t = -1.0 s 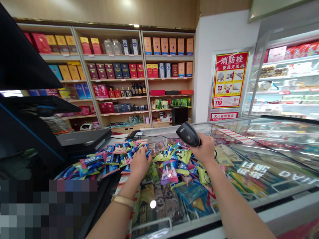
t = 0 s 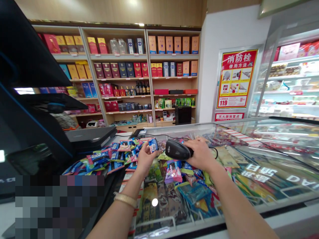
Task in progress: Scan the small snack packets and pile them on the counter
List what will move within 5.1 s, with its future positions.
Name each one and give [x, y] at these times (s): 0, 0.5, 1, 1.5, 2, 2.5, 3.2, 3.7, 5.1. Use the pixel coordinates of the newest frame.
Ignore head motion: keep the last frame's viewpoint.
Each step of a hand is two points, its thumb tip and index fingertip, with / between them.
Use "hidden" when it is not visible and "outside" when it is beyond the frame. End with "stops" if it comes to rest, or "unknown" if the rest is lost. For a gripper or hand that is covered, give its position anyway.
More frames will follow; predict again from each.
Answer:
black handheld barcode scanner: [178, 150] [180, 148] [198, 132] [197, 133] [196, 134] [190, 137] [177, 150] [190, 138] [195, 134]
small blue snack packet: [153, 145] [155, 145] [177, 147] hidden hidden hidden hidden hidden hidden
small blue and pink snack packet: hidden hidden hidden hidden hidden [140, 140] [153, 143] [163, 141] hidden
left hand: [160, 151]/[154, 141] [161, 150]/[156, 142] [178, 162]/[180, 148] [147, 150]/[146, 142] [135, 151]/[130, 147] [145, 143]/[140, 137] [155, 149]/[152, 138] [162, 149]/[163, 138] [140, 156]/[140, 149]
right hand: [184, 155]/[180, 149] [185, 153]/[182, 146] [196, 139]/[199, 135] [196, 139]/[199, 134] [196, 141]/[198, 135] [192, 145]/[192, 138] [182, 156]/[176, 148] [191, 145]/[191, 139] [195, 141]/[197, 136]

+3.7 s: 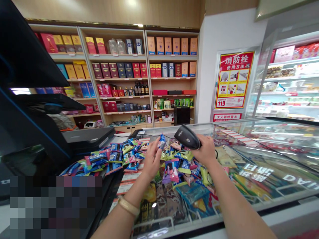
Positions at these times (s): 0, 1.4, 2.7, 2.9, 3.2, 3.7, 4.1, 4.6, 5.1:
black handheld barcode scanner: [188, 138] [193, 135] [177, 152] [179, 147] [192, 135] [197, 132] [196, 133] [196, 133] [180, 146]
small blue and pink snack packet: hidden hidden [152, 146] [154, 145] [171, 151] hidden hidden hidden hidden
small blue snack packet: hidden hidden hidden hidden hidden hidden hidden [141, 147] [154, 146]
left hand: [161, 149]/[161, 138] [138, 157]/[138, 150] [156, 154]/[152, 137] [158, 153]/[153, 137] [169, 155]/[172, 148] [171, 156]/[170, 142] [143, 163]/[144, 155] [140, 145]/[142, 144] [151, 145]/[149, 141]
right hand: [190, 146]/[189, 139] [194, 141]/[195, 136] [182, 158]/[178, 152] [184, 154]/[180, 146] [193, 143]/[193, 137] [198, 139]/[199, 135] [195, 139]/[198, 135] [195, 140]/[198, 135] [186, 153]/[181, 145]

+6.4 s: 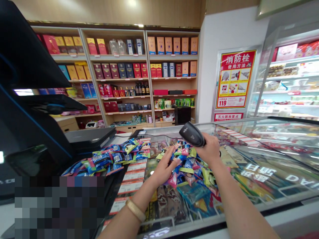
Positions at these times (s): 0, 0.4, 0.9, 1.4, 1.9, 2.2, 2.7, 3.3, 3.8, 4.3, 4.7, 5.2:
black handheld barcode scanner: [192, 135] [193, 135] [192, 135] [188, 139] [179, 149] [179, 149] [182, 144] [181, 142] [180, 142] [180, 143] [174, 150] [175, 151]
small blue and pink snack packet: hidden hidden hidden [148, 149] [154, 149] [155, 150] [166, 157] hidden hidden hidden hidden hidden
left hand: [178, 160]/[176, 147] [151, 155]/[149, 146] [147, 160]/[145, 154] [145, 144]/[148, 147] [149, 143]/[152, 144] [151, 143]/[153, 145] [169, 159]/[169, 153] [150, 147]/[149, 141] [150, 153]/[152, 150] [147, 145]/[146, 148] [155, 148]/[150, 139] [158, 148]/[152, 138]
right hand: [194, 143]/[194, 137] [195, 142]/[195, 137] [194, 142]/[194, 137] [191, 146]/[190, 139] [185, 155]/[181, 149] [184, 155]/[181, 149] [186, 151]/[183, 144] [186, 149]/[184, 142] [185, 149]/[183, 142] [184, 150]/[182, 143] [181, 156]/[177, 149] [181, 157]/[176, 151]

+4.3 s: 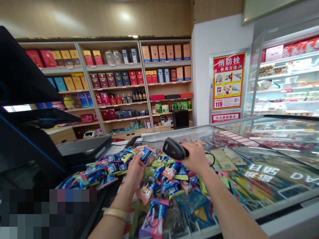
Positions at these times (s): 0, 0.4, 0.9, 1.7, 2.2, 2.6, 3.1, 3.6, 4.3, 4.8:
black handheld barcode scanner: [175, 149] [170, 157] [170, 158] [179, 148] [179, 148] [178, 149] [171, 158] [172, 156] [176, 152] [175, 152]
small blue and green snack packet: hidden hidden hidden hidden hidden [137, 149] [142, 152] [146, 154] hidden hidden
left hand: [143, 153]/[142, 156] [151, 156]/[146, 147] [153, 156]/[148, 145] [140, 161]/[140, 153] [131, 164]/[133, 154] [140, 154]/[135, 147] [144, 155]/[137, 149] [147, 157]/[143, 150] [135, 161]/[132, 153] [124, 168]/[127, 159]
right hand: [180, 156]/[177, 149] [176, 163]/[172, 156] [176, 164]/[172, 157] [184, 155]/[181, 147] [183, 155]/[181, 148] [182, 156]/[180, 149] [178, 164]/[173, 156] [178, 162]/[174, 155] [182, 157]/[177, 150] [181, 158]/[177, 151]

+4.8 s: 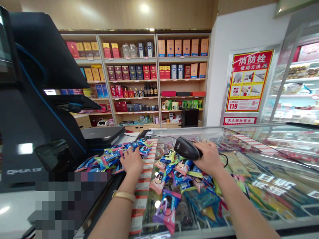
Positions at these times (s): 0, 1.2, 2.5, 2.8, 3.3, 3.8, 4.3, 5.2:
black handheld barcode scanner: [188, 149] [181, 155] [193, 144] [191, 145] [191, 145] [190, 146] [182, 154] [197, 141]
small blue and green snack packet: hidden hidden hidden hidden [147, 151] [146, 143] [154, 140] [176, 154]
left hand: [136, 157]/[139, 149] [150, 144]/[157, 143] [152, 155]/[149, 146] [149, 159]/[143, 153] [146, 154]/[143, 149] [145, 144]/[143, 142] [150, 142]/[158, 140] [179, 157]/[178, 148]
right hand: [193, 155]/[190, 147] [188, 161]/[183, 153] [195, 151]/[195, 144] [193, 152]/[194, 145] [193, 152]/[193, 145] [193, 152]/[192, 146] [189, 160]/[184, 152] [199, 149]/[198, 142]

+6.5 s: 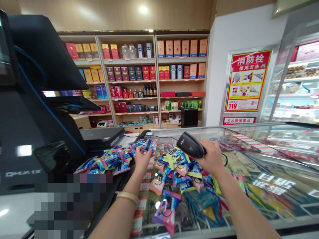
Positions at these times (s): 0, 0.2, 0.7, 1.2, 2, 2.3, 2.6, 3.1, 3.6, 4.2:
black handheld barcode scanner: [191, 145] [186, 150] [185, 150] [192, 144] [193, 144] [192, 144] [190, 145] [185, 147] [185, 148] [179, 158]
small blue and pink snack packet: [150, 145] [151, 142] [157, 141] [168, 145] hidden hidden hidden hidden hidden hidden
small blue and pink snack packet: hidden hidden hidden hidden hidden hidden hidden [143, 148] [151, 146] [155, 149]
left hand: [152, 148]/[145, 147] [154, 146]/[145, 146] [159, 147]/[151, 145] [167, 151]/[165, 149] [152, 141]/[151, 137] [151, 143]/[150, 141] [147, 156]/[148, 149] [145, 151]/[147, 146] [155, 146]/[153, 145] [161, 151]/[159, 147]
right hand: [194, 153]/[193, 145] [191, 156]/[188, 148] [189, 157]/[186, 150] [195, 152]/[194, 144] [196, 151]/[195, 144] [196, 151]/[195, 144] [193, 152]/[192, 144] [191, 153]/[189, 146] [191, 154]/[188, 147] [184, 163]/[180, 156]

